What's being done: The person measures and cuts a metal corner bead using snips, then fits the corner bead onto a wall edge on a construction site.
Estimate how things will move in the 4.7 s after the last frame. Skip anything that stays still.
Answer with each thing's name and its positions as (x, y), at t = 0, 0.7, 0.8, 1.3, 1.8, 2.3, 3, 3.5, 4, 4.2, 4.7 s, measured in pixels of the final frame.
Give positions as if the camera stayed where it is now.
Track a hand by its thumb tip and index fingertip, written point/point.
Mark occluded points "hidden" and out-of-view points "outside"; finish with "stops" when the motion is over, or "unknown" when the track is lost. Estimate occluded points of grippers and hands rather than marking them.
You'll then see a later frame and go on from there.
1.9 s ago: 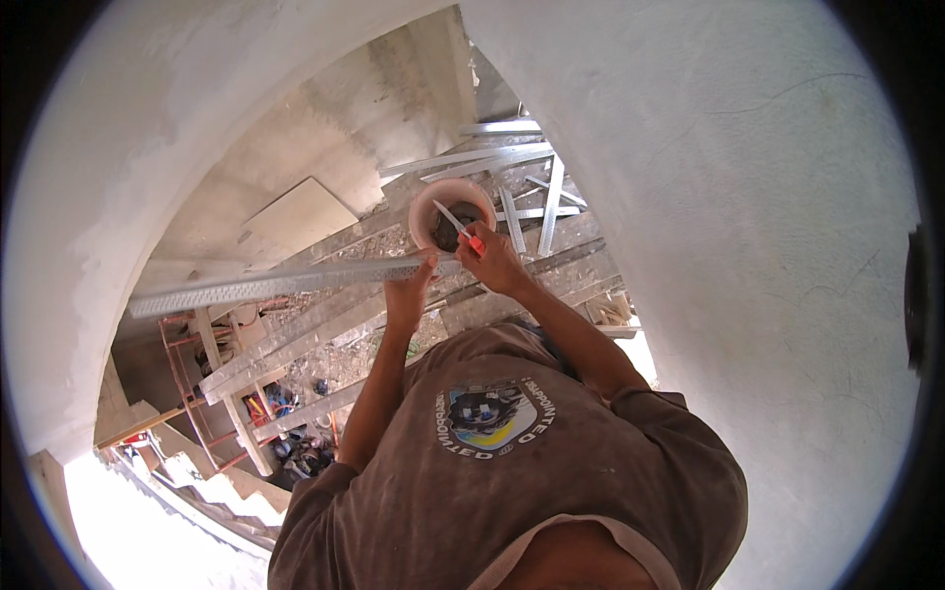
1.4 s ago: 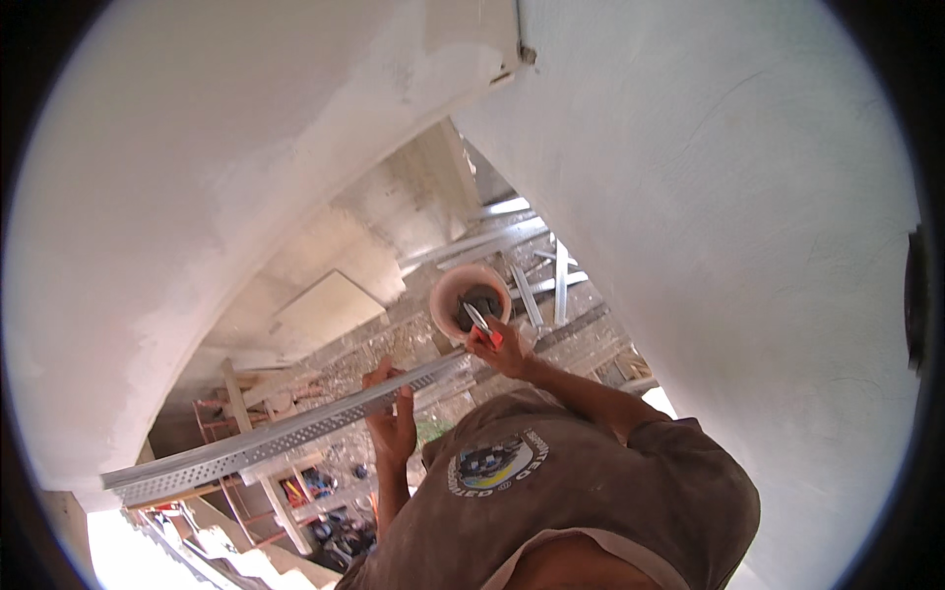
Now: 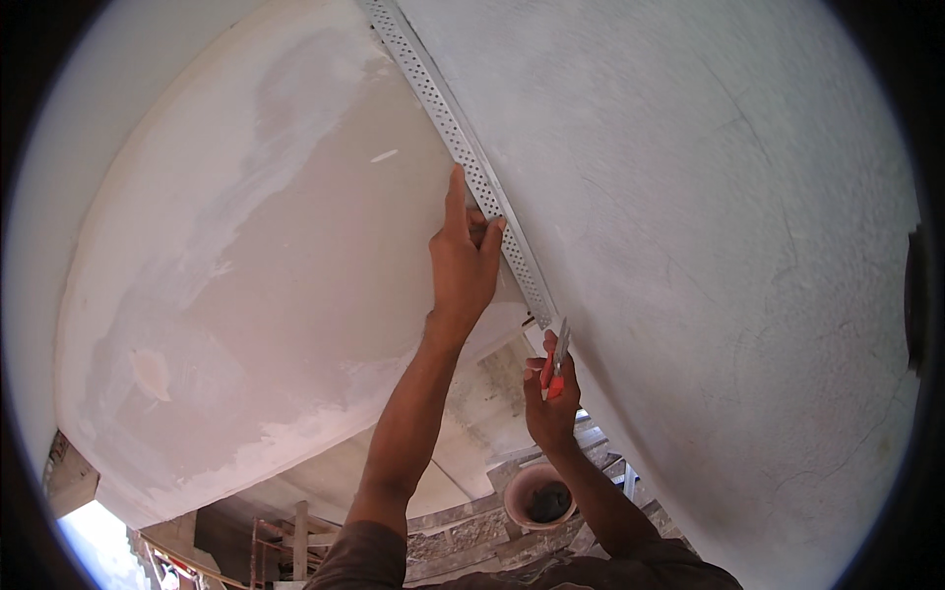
perforated metal corner bead: (461, 147) (482, 188) (483, 189) (481, 191) (492, 198) (493, 204) (485, 197) (482, 193) (519, 275) (514, 258) (512, 245)
red-handled snips: (557, 369) (539, 362) (542, 368) (510, 354) (458, 479) (479, 518) (482, 523) (495, 523) (529, 500) (554, 459) (559, 372)
left hand: (501, 225)/(458, 173) (494, 218)/(482, 171) (492, 215)/(497, 179) (468, 215)/(489, 182) (454, 212)/(481, 181) (467, 214)/(484, 187) (463, 206)/(478, 179) (454, 195)/(468, 166) (475, 245)/(474, 206) (475, 236)/(483, 212) (482, 235)/(492, 212)
right hand: (529, 375)/(550, 341) (518, 373)/(545, 332) (520, 378)/(547, 337) (511, 368)/(524, 337) (453, 493)/(470, 473) (474, 529)/(487, 517) (479, 530)/(486, 525) (489, 526)/(493, 526) (517, 501)/(517, 507) (539, 461)/(540, 474) (539, 377)/(541, 381)

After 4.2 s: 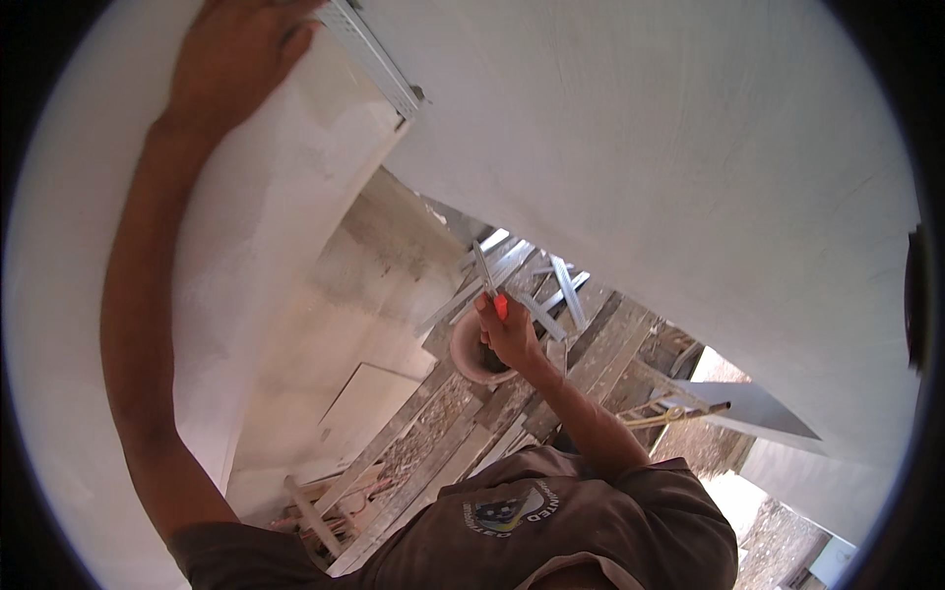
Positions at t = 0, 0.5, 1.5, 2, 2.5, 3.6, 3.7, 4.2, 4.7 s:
perforated metal corner bead: (362, 41) (355, 24) (373, 75) (371, 66) (360, 57) (359, 389) (382, 409) (442, 416) (449, 438)
red-handled snips: (495, 294) (439, 181) (454, 127) (453, 119) (452, 133) (516, 299) (492, 309) (424, 400) (429, 434)
left hand: (301, 31)/(308, 2) (311, 26)/outside (317, 18)/outside (318, 18)/outside (314, 20)/outside (320, 421)/(316, 382) (359, 440)/(354, 410) (470, 430)/(459, 423) (476, 451)/(458, 440)
right hand: (479, 303)/(486, 317) (440, 193)/(443, 200) (433, 138)/(440, 123) (430, 135)/(437, 117) (425, 153)/(429, 134) (511, 284)/(494, 275) (500, 293)/(483, 296) (463, 371)/(460, 400) (456, 401)/(453, 422)

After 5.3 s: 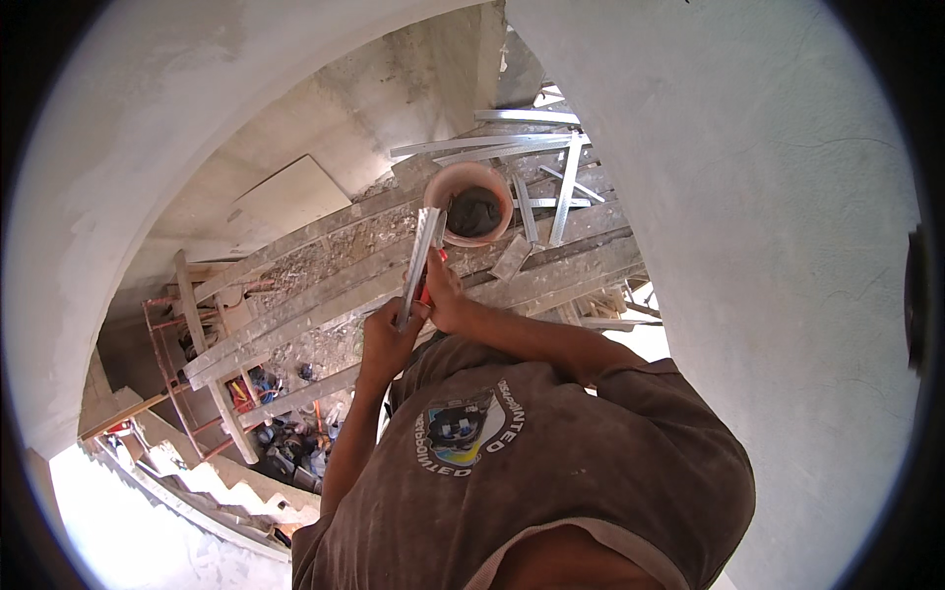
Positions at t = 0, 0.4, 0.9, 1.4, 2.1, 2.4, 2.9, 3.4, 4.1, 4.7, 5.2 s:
perforated metal corner bead: (411, 288) (401, 283) (394, 305) (392, 338) (414, 306) (414, 304) (422, 293) (414, 331) (404, 342) (415, 346) (401, 367)
red-handled snips: (433, 268) (425, 266) (472, 219) (618, 248) stops
orange plastic bucket: (468, 204) (468, 204) (468, 204) (464, 201) (605, 239) (618, 249) stops
left hand: (426, 311)/(417, 316) (423, 311)/(410, 318) (394, 327)/(399, 349) (391, 356)/(387, 382) (414, 329)/(394, 352) (414, 326)/(394, 349) (422, 315)/(400, 336) (413, 354)/(391, 372) (401, 370)/(387, 386) (411, 368)/(396, 384) (400, 388)/(387, 403)
right hand: (433, 240)/(415, 266) (425, 247)/(409, 272) (464, 229)/(476, 229) (500, 205)/(499, 207) (638, 220)/(633, 216) (655, 240)/(649, 236) (627, 285)/(623, 287) (506, 241)/(505, 239) (496, 224)/(497, 218) (511, 228)/(512, 218) (469, 219)/(474, 200)

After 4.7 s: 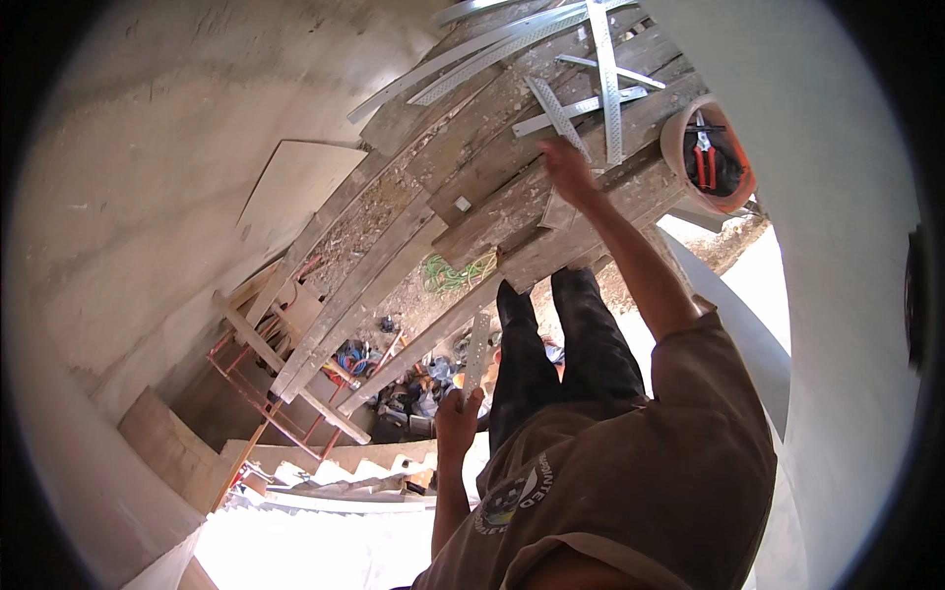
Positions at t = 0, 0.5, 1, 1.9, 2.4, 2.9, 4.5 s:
perforated metal corner bead: (475, 358) (468, 378) (464, 378) (471, 378) stops
left hand: (479, 391)/(468, 408) (474, 407)/(466, 423) (468, 409)/(461, 424) (475, 408)/(467, 423) stops
right hand: (548, 154)/(544, 140) (487, 153)/(484, 127) (474, 156)/(463, 149) (469, 143)/(468, 139) (478, 174)/(466, 157) (483, 168)/(478, 158) (460, 155)/(467, 152)

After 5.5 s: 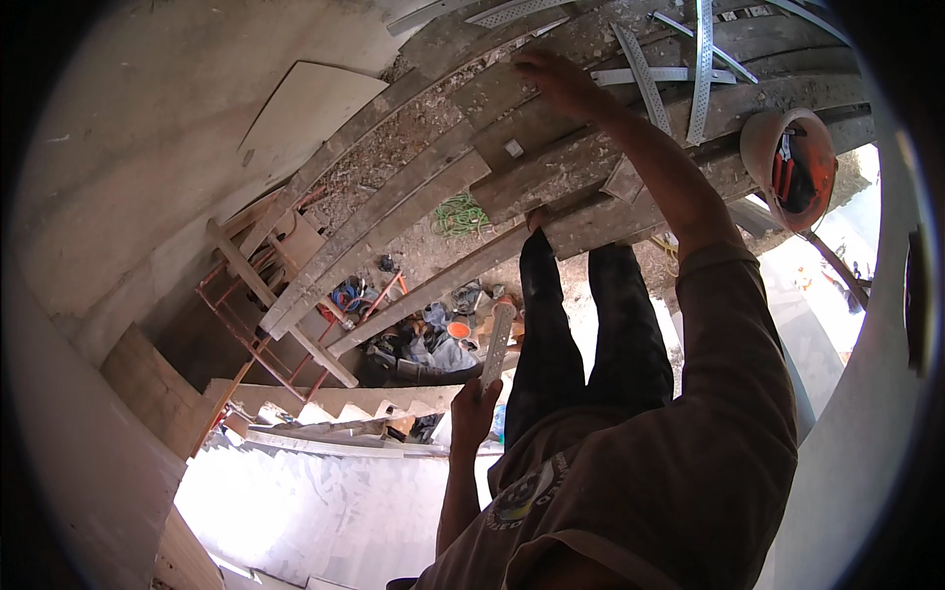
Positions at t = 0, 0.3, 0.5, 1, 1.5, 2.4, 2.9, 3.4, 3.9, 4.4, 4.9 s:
perforated metal corner bead: (498, 347) (498, 347) (498, 345) (496, 346) (494, 345) (496, 334) (505, 327) (499, 334) (493, 330) (537, 297) (577, 312)
left hand: (499, 383)/(484, 397) (499, 382)/(488, 394) (497, 382)/(486, 395) (498, 382)/(482, 397) (496, 382)/(483, 396) (498, 372)/(480, 388) (504, 366)/(489, 385) (500, 372)/(486, 389) (493, 368)/(478, 384) (538, 346)/(504, 356) (564, 356)/(523, 356)
right hand: (538, 84)/(515, 66) (535, 82)/(517, 63) (537, 80)/(518, 60) (526, 85)/(515, 72) (527, 86)/(524, 76) (705, 99)/(701, 89) (665, 94)/(662, 82) (539, 76)/(542, 70) (541, 75)/(542, 67) (798, 157)/(805, 149) (643, 286)/(639, 253)

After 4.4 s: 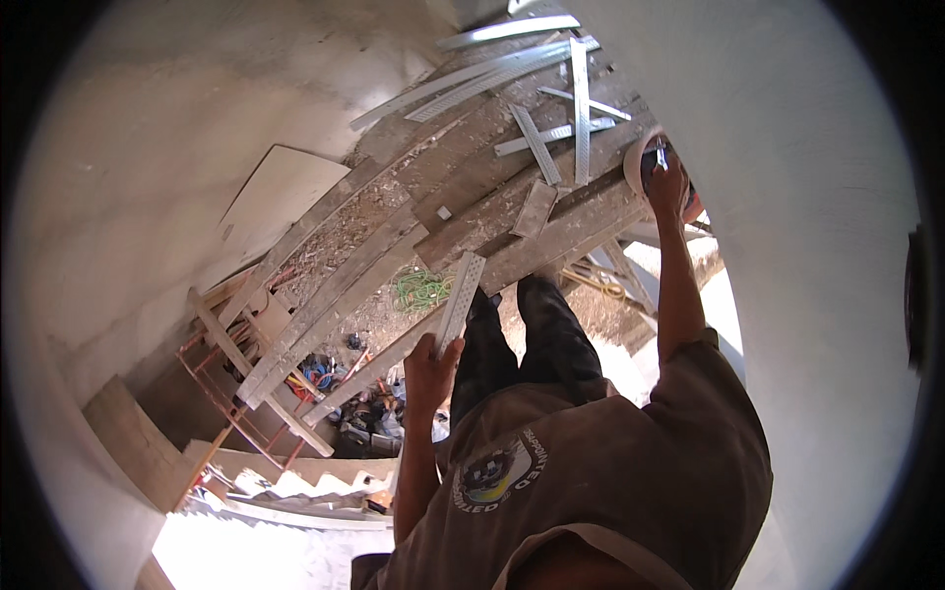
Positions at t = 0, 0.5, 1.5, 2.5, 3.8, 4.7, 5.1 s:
perforated metal corner bead: (456, 307) (458, 284) (429, 380) (432, 405) (400, 421) (388, 406) (386, 389)
left hand: (461, 340)/(440, 355) (466, 324)/(443, 335) (412, 315)/(422, 336) (415, 360)/(429, 372) (363, 378)/(397, 378) (353, 344)/(381, 356) (350, 348)/(376, 360)
right hand: (661, 161)/(668, 153) (475, 248)/(476, 236) (446, 332)/(453, 328) (433, 359)/(464, 350) (391, 392)/(408, 386) (400, 369)/(408, 358) (418, 351)/(423, 354)

